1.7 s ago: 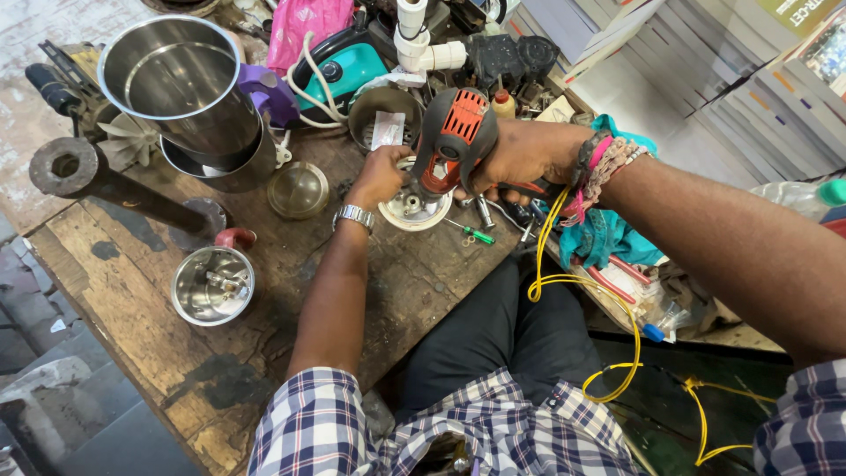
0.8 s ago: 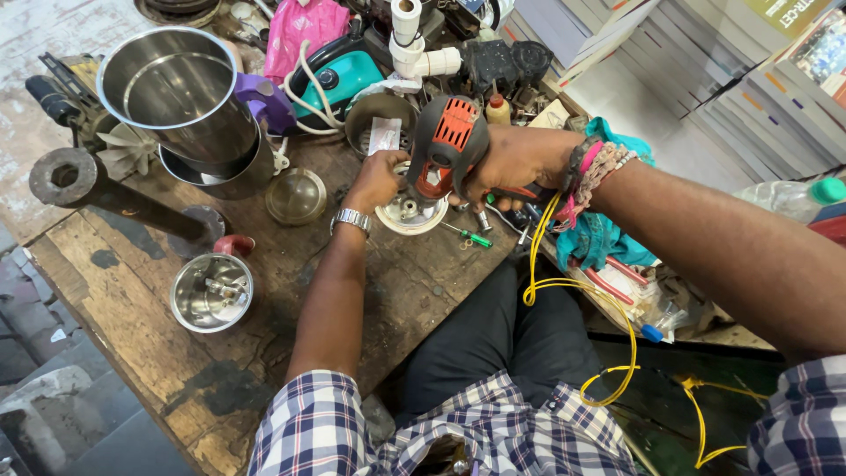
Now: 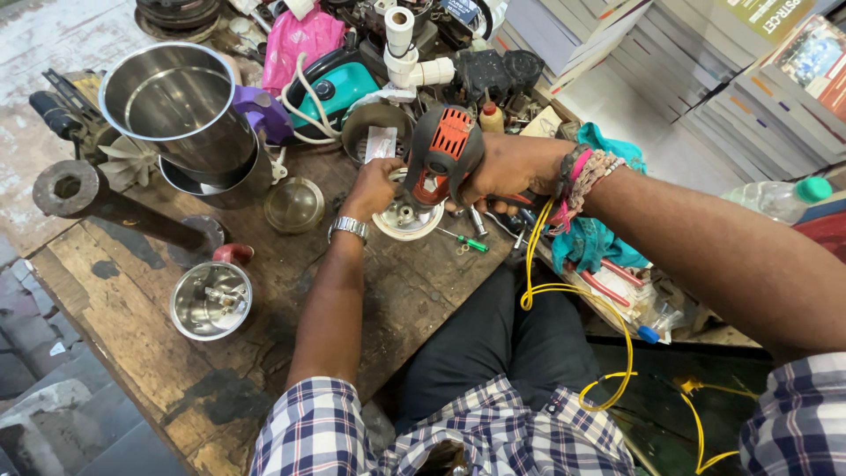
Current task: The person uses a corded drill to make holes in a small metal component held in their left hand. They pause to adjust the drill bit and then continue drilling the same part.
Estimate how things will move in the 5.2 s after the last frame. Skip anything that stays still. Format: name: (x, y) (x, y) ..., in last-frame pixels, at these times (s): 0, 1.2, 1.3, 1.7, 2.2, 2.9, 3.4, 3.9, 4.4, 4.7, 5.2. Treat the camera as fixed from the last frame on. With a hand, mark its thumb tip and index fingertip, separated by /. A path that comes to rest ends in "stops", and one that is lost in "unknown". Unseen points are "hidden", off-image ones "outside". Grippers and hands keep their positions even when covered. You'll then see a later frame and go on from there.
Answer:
orange and black corded drill: (442, 157) (444, 154) (443, 154) (444, 157) (444, 157) (441, 155) (441, 155) (442, 153) (485, 165) (491, 181) (526, 240)
small steel jar with white rim: (407, 208) (407, 207) (407, 207) (407, 208) (407, 208) (407, 208) (408, 208) (408, 207) (415, 210) (414, 228) (430, 218)
left hand: (402, 190)/(409, 166) (403, 190)/(408, 170) (403, 190)/(409, 169) (397, 186)/(407, 166) (399, 189)/(408, 171) (399, 189)/(408, 167) (399, 190)/(408, 168) (399, 187)/(407, 164) (406, 184)/(423, 149) (409, 210)/(380, 179) (410, 217)/(392, 205)
right hand: (454, 211)/(451, 198) (456, 207)/(455, 199) (455, 207)/(456, 199) (456, 208)/(457, 202) (453, 209)/(459, 206) (450, 209)/(451, 201) (454, 210)/(447, 202) (459, 203)/(449, 198) (496, 215)/(487, 209) (506, 223)/(486, 205) (531, 283)/(501, 242)

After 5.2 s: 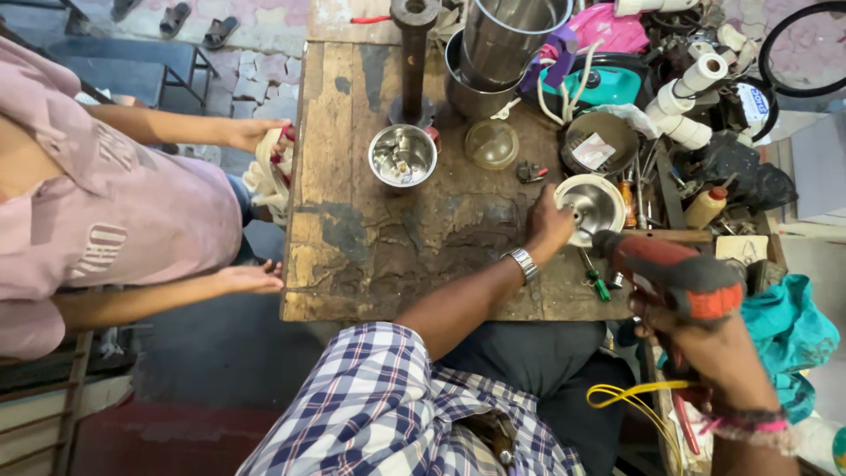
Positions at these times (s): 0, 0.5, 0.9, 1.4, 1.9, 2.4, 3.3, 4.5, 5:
orange and black corded drill: (671, 275) (729, 329) (717, 335) (705, 332) (710, 313) (683, 230) (680, 205) (670, 196) (676, 189)
small steel jar with white rim: (588, 210) (586, 248) (591, 250) (587, 248) (590, 247) (581, 230) (575, 222) stops
thin metal drill bit: (583, 233) (621, 245) (618, 256) (610, 257) (610, 255) hidden hidden hidden hidden
left hand: (575, 196)/(568, 178) (587, 222)/(613, 209) (589, 223)/(611, 212) (586, 220)/(608, 211) (587, 222)/(607, 209) (587, 203)/(609, 194) (575, 194)/(591, 187) stops
right hand: (643, 311)/(645, 262) (691, 361)/(696, 331) (680, 358)/(696, 325) (668, 357)/(681, 328) (676, 339)/(665, 319) (676, 275)/(658, 252) (665, 254)/(659, 250) (654, 243)/(648, 237) (653, 236)/(646, 230)

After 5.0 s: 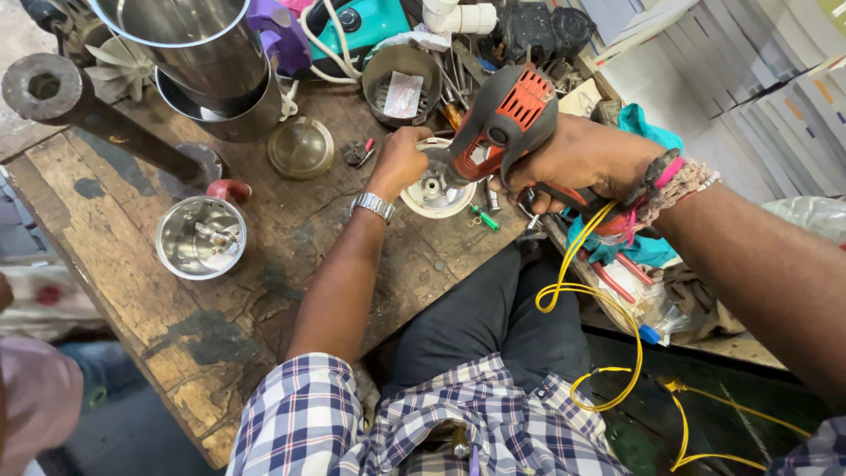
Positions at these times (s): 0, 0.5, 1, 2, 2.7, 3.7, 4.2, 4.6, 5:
orange and black corded drill: (504, 126) (500, 129) (500, 135) (617, 284) (481, 383) (511, 369) (501, 376) stops
small steel jar with white rim: (438, 180) (436, 180) (434, 181) (461, 205) stops
thin metal drill bit: hidden hidden hidden hidden (522, 240) (569, 256) (592, 265) (611, 288) (584, 296)
left hand: (420, 153)/(434, 134) (420, 152)/(434, 133) (420, 154)/(435, 136) (444, 156)/(434, 128) (497, 346)/(493, 327) (533, 343)/(520, 317) (527, 341)/(512, 320) stops
right hand: (511, 189)/(503, 183) (509, 193)/(500, 188) (507, 196)/(497, 192) (595, 313)/(635, 240) (531, 249)/(525, 232) (566, 313)/(555, 299) (606, 279)/(591, 268) (617, 271)/(596, 269) (594, 296)/(581, 291)

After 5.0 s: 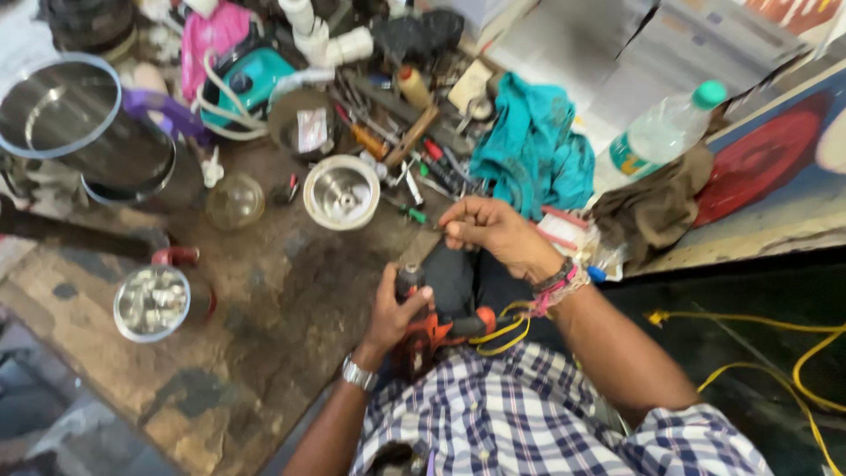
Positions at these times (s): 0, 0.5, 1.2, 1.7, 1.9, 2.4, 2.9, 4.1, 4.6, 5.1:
thin metal drill bit: (440, 229) (430, 239) (417, 251) (412, 238) (410, 234) (406, 244) (415, 243) stops
left hand: (430, 289)/(415, 279) (432, 294)/(418, 280) (432, 294)/(418, 278) (436, 281)/(425, 253) (435, 283)/(419, 244) (434, 289)/(424, 272) (435, 293)/(426, 260) (437, 294)/(422, 271) stops
right hand: (446, 226)/(440, 225) (428, 252)/(426, 257) (424, 252)/(416, 245) (406, 252)/(402, 248) (407, 266)/(400, 239) (427, 248)/(433, 205) (412, 283)/(415, 228) (429, 245)/(427, 219) (444, 223)/(445, 208) (439, 233)/(437, 221)

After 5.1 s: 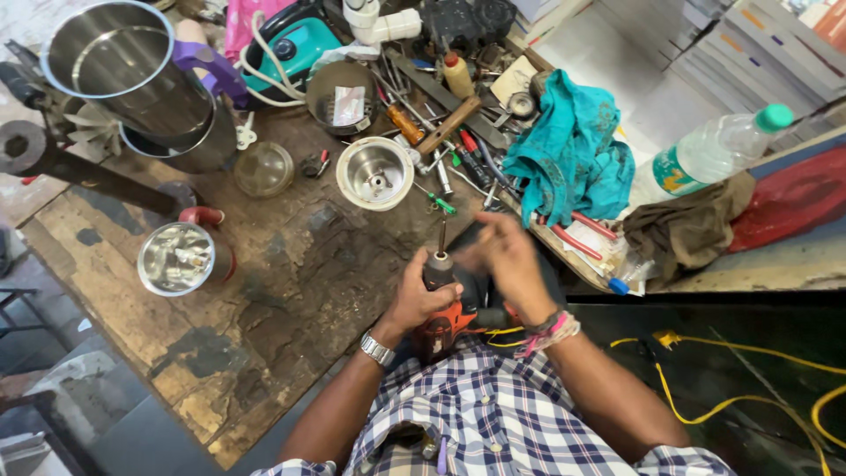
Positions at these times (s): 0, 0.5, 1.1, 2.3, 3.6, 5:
orange and black corded drill: (439, 320) (442, 323) (436, 320) (441, 329) (426, 326) (444, 281)
thin metal drill bit: (442, 237) (453, 233) (440, 233) (439, 243) (427, 284) (448, 244)
left hand: (459, 288)/(446, 263) (464, 289)/(454, 263) (458, 282)/(444, 258) (461, 293)/(459, 275) (452, 335)/(458, 290) (460, 293)/(455, 253)
right hand: (475, 229)/(471, 216) (445, 245)/(436, 234) (461, 247)/(461, 220) (432, 277)/(441, 243) (398, 328)/(413, 314) (408, 273)/(421, 266)

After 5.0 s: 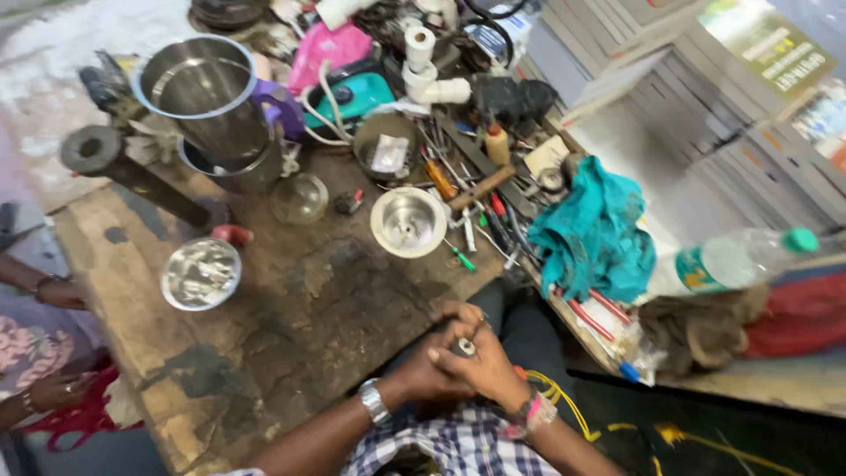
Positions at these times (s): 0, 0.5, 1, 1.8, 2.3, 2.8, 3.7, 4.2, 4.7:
orange and black corded drill: (463, 370) (461, 374) (462, 386) (551, 247) (485, 216) (494, 214) (423, 180) stops
thin metal drill bit: (472, 332) (458, 267) (459, 275) (428, 251) (408, 236) (409, 235) hidden hidden hidden
left hand: (476, 386)/(477, 341) (475, 380)/(466, 344) (478, 394)/(467, 352) (399, 225)/(393, 198) (389, 199)/(408, 178) stops
right hand: (428, 356)/(441, 350) (479, 440)/(497, 360) (493, 409)/(498, 366) (529, 296)/(530, 261) (494, 267)/(483, 245) (495, 265)/(489, 240) (444, 225)/(441, 206) (446, 223)/(442, 213) (433, 228)/(440, 216)

